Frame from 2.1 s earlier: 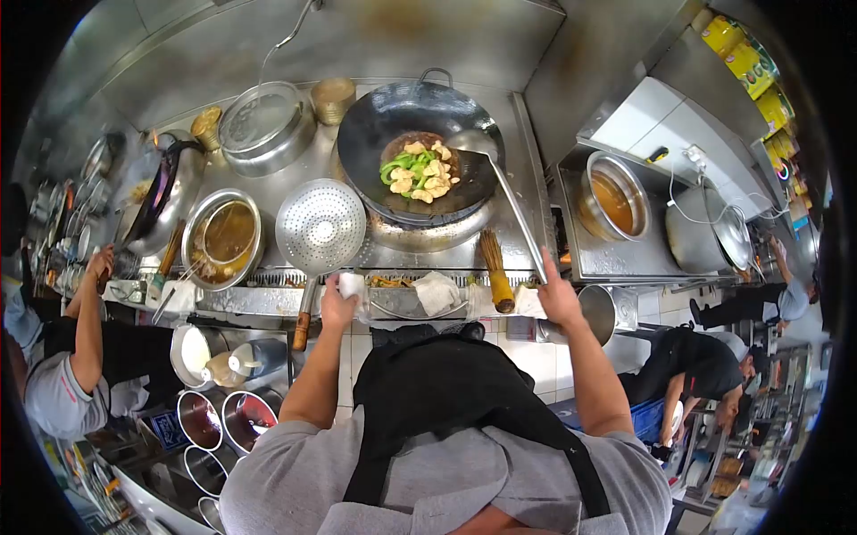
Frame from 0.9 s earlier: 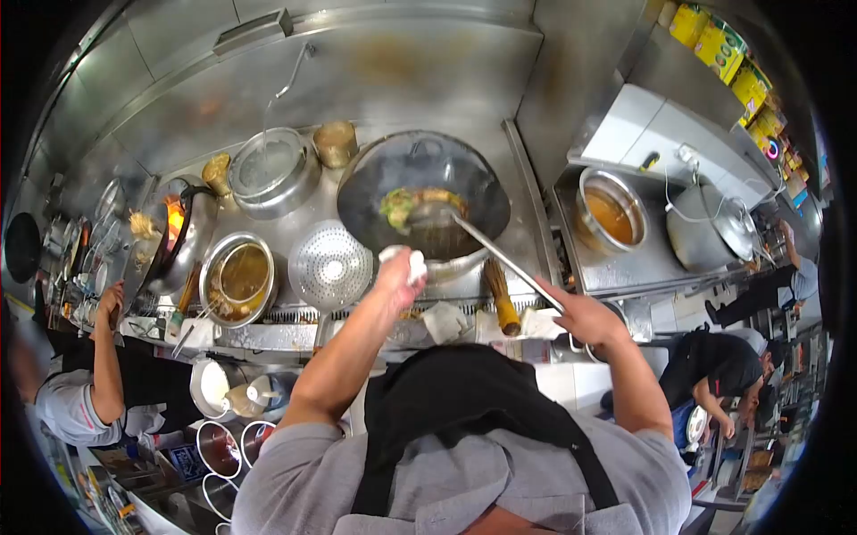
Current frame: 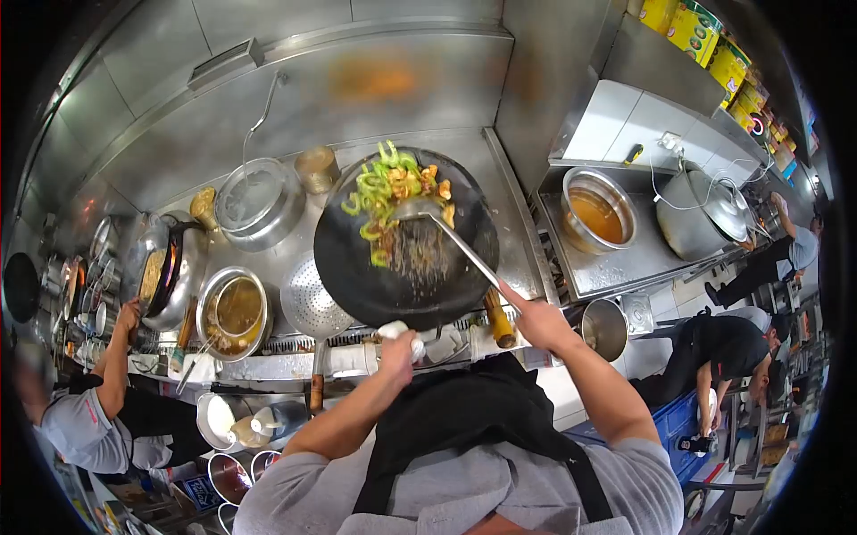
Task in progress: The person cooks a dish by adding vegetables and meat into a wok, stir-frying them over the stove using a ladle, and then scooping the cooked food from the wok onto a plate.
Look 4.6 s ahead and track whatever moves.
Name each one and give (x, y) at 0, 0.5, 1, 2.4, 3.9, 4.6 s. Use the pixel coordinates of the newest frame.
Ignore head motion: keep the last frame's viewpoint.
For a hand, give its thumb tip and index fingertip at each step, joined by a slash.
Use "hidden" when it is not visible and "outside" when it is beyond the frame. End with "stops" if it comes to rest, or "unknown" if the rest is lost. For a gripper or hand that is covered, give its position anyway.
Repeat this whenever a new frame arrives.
black wok: (406, 241) (422, 246) (429, 240) (416, 228) (436, 237) (413, 245)
long metal ladle: (459, 242) (500, 225) (498, 225) (451, 233) (576, 229) (487, 269)
white folded cloth: (404, 338) (413, 343) (425, 340) (417, 311) (423, 291) (408, 298)
stir-fried meat and green peppers: (396, 198) (406, 216) (411, 199) (401, 186) (414, 256) (400, 228)
left hand: (414, 326)/(412, 326) (419, 328)/(418, 325) (432, 330)/(431, 327) (424, 303)/(424, 304) (418, 277)/(425, 279) (406, 284)/(414, 287)
right hand: (528, 319)/(507, 279) (562, 300)/(545, 259) (565, 292)/(546, 255) (522, 293)/(498, 264) (611, 333)/(604, 287) (576, 323)/(553, 288)

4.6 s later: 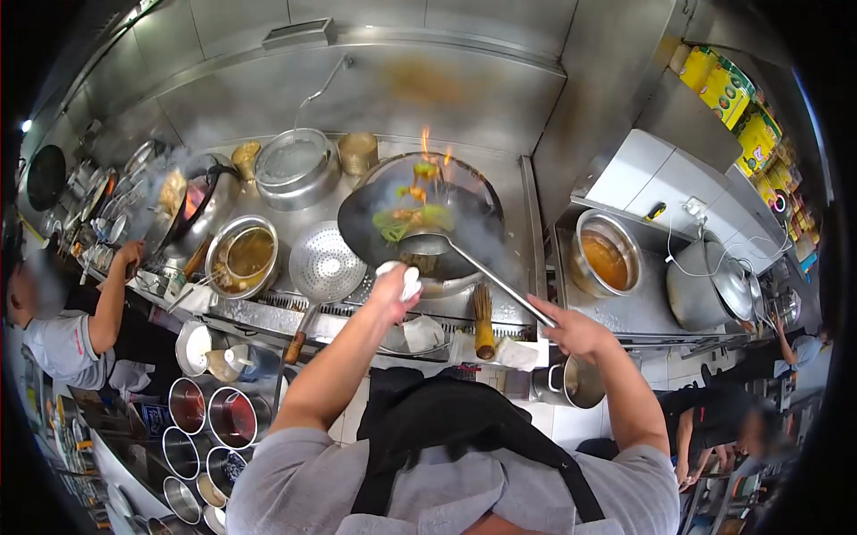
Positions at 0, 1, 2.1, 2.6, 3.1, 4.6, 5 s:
black wok: (419, 230) (414, 213) (436, 201) (328, 416) outside outside outside
long metal ladle: (478, 266) (461, 250) (476, 242) (376, 256) outside outside outside
white folded cloth: (403, 278) (390, 277) (417, 267) (402, 497) outside outside outside
stir-fried meat and green peppers: (412, 214) (404, 215) (435, 203) (336, 407) outside outside outside
left hand: (404, 265)/(411, 270) (393, 267)/(396, 271) (422, 260)/(422, 260) (412, 492)/(397, 484) outside outside outside
right hand: (549, 338)/(535, 300) (513, 332)/(506, 299) (527, 307)/(518, 284) (482, 329)/(453, 300) outside outside outside

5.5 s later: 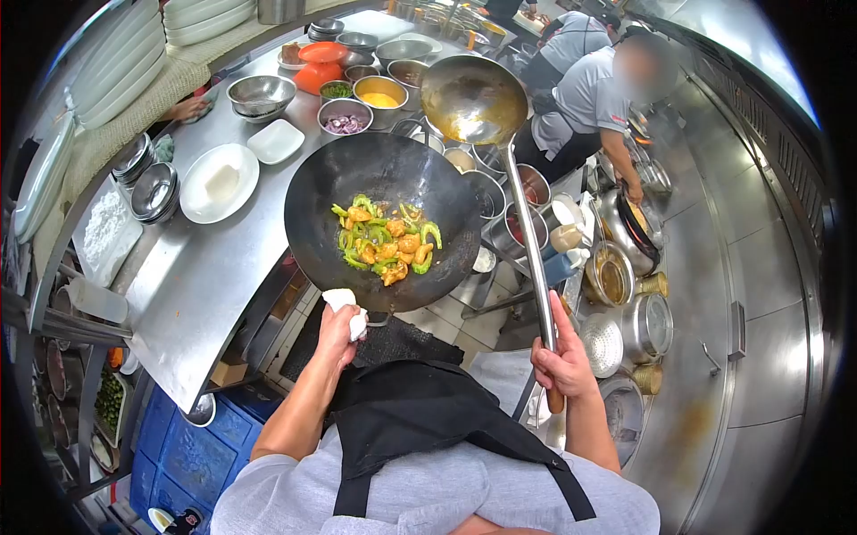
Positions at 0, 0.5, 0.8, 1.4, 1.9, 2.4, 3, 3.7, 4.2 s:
black wok: (383, 222) (376, 220) (364, 222) (313, 233) (306, 237) (307, 235) (307, 233) (306, 227) (407, 206)
long metal ladle: (521, 201) (514, 200) (494, 197) (411, 246) (387, 246) (354, 258) (370, 197) (389, 156) (507, 247)
white folded cloth: (347, 309) (340, 308) (330, 310) (296, 325) (289, 329) (291, 325) (285, 326) (285, 319) (339, 303)
stir-fried meat and green peppers: (386, 239) (379, 238) (368, 238) (320, 246) (316, 250) (314, 251) (314, 248) (313, 243) (407, 220)
left hand: (357, 308)/(351, 298) (349, 306)/(345, 299) (338, 307)/(335, 301) (305, 320)/(299, 314) (298, 323)/(292, 317) (298, 321)/(294, 313) (291, 319)/(289, 315) (291, 312)/(289, 308) (352, 308)/(352, 293)
right hand: (537, 355)/(552, 294) (532, 359)/(548, 297) (518, 360)/(534, 299) (454, 342)/(452, 295) (431, 329)/(429, 283) (392, 318)/(390, 281) (411, 325)/(419, 265) (430, 319)/(447, 251) (505, 372)/(521, 328)

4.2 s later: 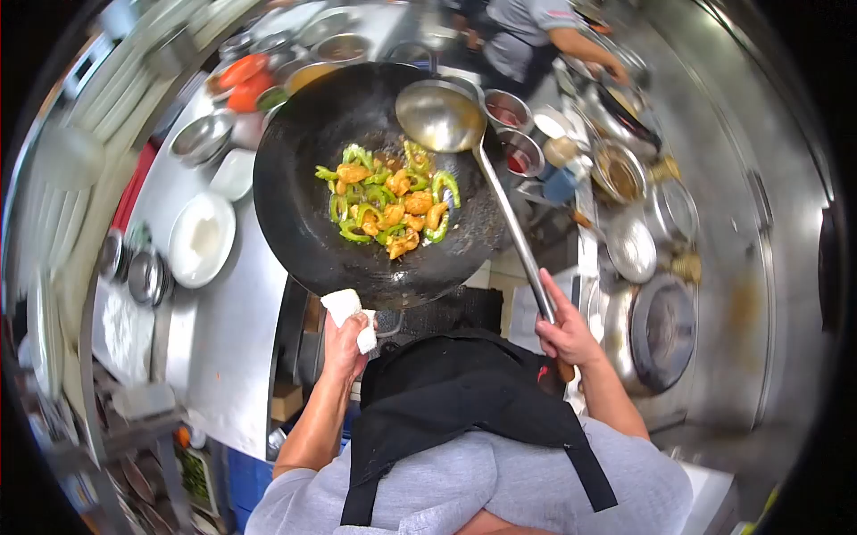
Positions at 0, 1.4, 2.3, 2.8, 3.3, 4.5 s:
black wok: (382, 185) (662, 326) stops
long metal ladle: (498, 194) (704, 275) (704, 252) (657, 221) (588, 141) (600, 134)
white folded cloth: (349, 316) (611, 276) (515, 220) (533, 151) (539, 135) (506, 203)
stir-fried meat and green peppers: (388, 198) (656, 329) stops
left hand: (363, 316)/(359, 300) (621, 276)/(609, 279) (529, 219)/(517, 218) (542, 151)/(536, 150) (548, 130)/(538, 134) (519, 207)/(513, 211)
right hand: (537, 328)/(541, 275) (688, 293)/(699, 286) (684, 282)/(697, 270) (634, 287)/(649, 275) (608, 200)/(607, 175) (604, 191)/(608, 175)

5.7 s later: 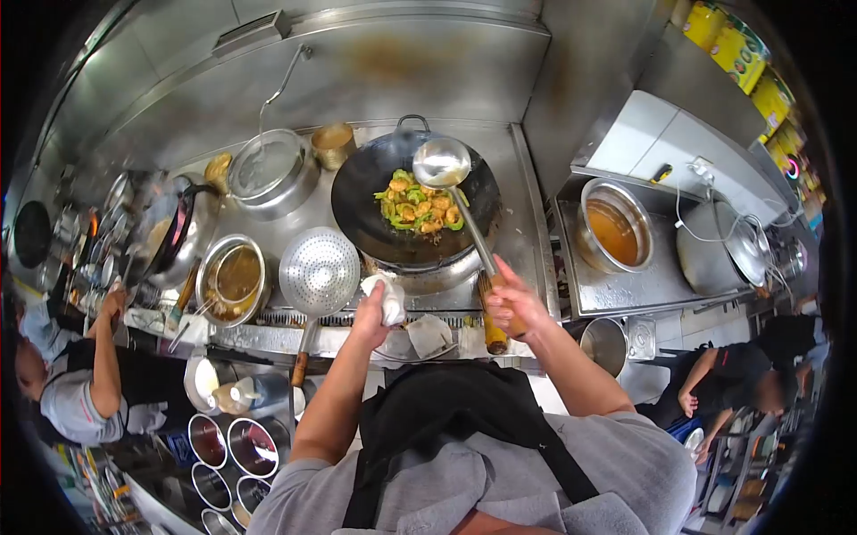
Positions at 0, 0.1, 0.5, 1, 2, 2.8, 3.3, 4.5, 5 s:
black wok: (415, 198) (415, 198) (416, 197) (411, 227) (409, 229) (411, 198) (409, 218) (410, 190) (375, 288)
long metal ladle: (467, 217) (463, 219) (430, 229) (424, 244) (485, 232) (498, 263) (445, 226) (486, 241) (433, 202)
white folded cloth: (387, 296) (394, 291) (411, 275) (399, 304) (400, 328) (397, 266) (391, 312) (397, 265) (404, 401)
stir-fried meat and green peppers: (419, 205) (419, 205) (419, 205) (417, 218) (412, 181) (411, 204) (415, 176) (412, 198) (385, 284)
left hand: (379, 282)/(393, 286) (382, 275)/(400, 280) (402, 247)/(418, 261) (401, 286)/(408, 292) (409, 324)/(408, 322) (396, 254)/(401, 259) (395, 306)/(397, 303) (404, 256)/(404, 257) (410, 396)/(399, 388)
right hand: (498, 288)/(490, 257) (481, 286)/(487, 251) (466, 309)/(467, 267) (493, 327)/(476, 278) (556, 324)/(535, 286) (558, 354)/(549, 313) (515, 311)/(491, 271) (517, 337)/(521, 302) (536, 278)/(512, 247)

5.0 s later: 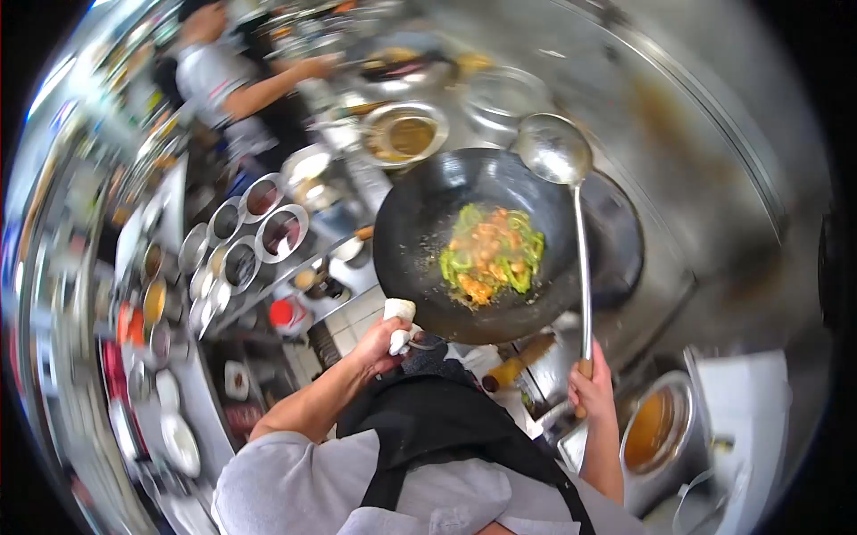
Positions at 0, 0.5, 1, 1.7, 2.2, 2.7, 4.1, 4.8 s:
black wok: (482, 246) (197, 368) (199, 486) (227, 515) (236, 531) (232, 529) stops
long metal ladle: (581, 238) (220, 274) (154, 411) (193, 483) (207, 490) (218, 490) (200, 490) (221, 492)
white folded cloth: (399, 321) (240, 446) (253, 516) (272, 517) (277, 530) (274, 533) (268, 523) (270, 528)
stir-fried meat and green peppers: (491, 254) (200, 365) (198, 481) (226, 509) (236, 526) (234, 524) stops
left hand: (406, 323)/(408, 312) (243, 445)/(240, 433) (252, 511)/(249, 510) (266, 514)/(267, 514) (269, 527)/(272, 527) (266, 531)/(269, 530) (259, 521)/(264, 520) (261, 525)/(265, 524)
right hand: (573, 373)/(588, 335) (325, 364)/(311, 334) (196, 406)/(196, 397) (201, 440)/(192, 449) (193, 447)/(193, 459) (210, 450)/(207, 459) (203, 458)/(196, 463) (203, 460)/(212, 458)

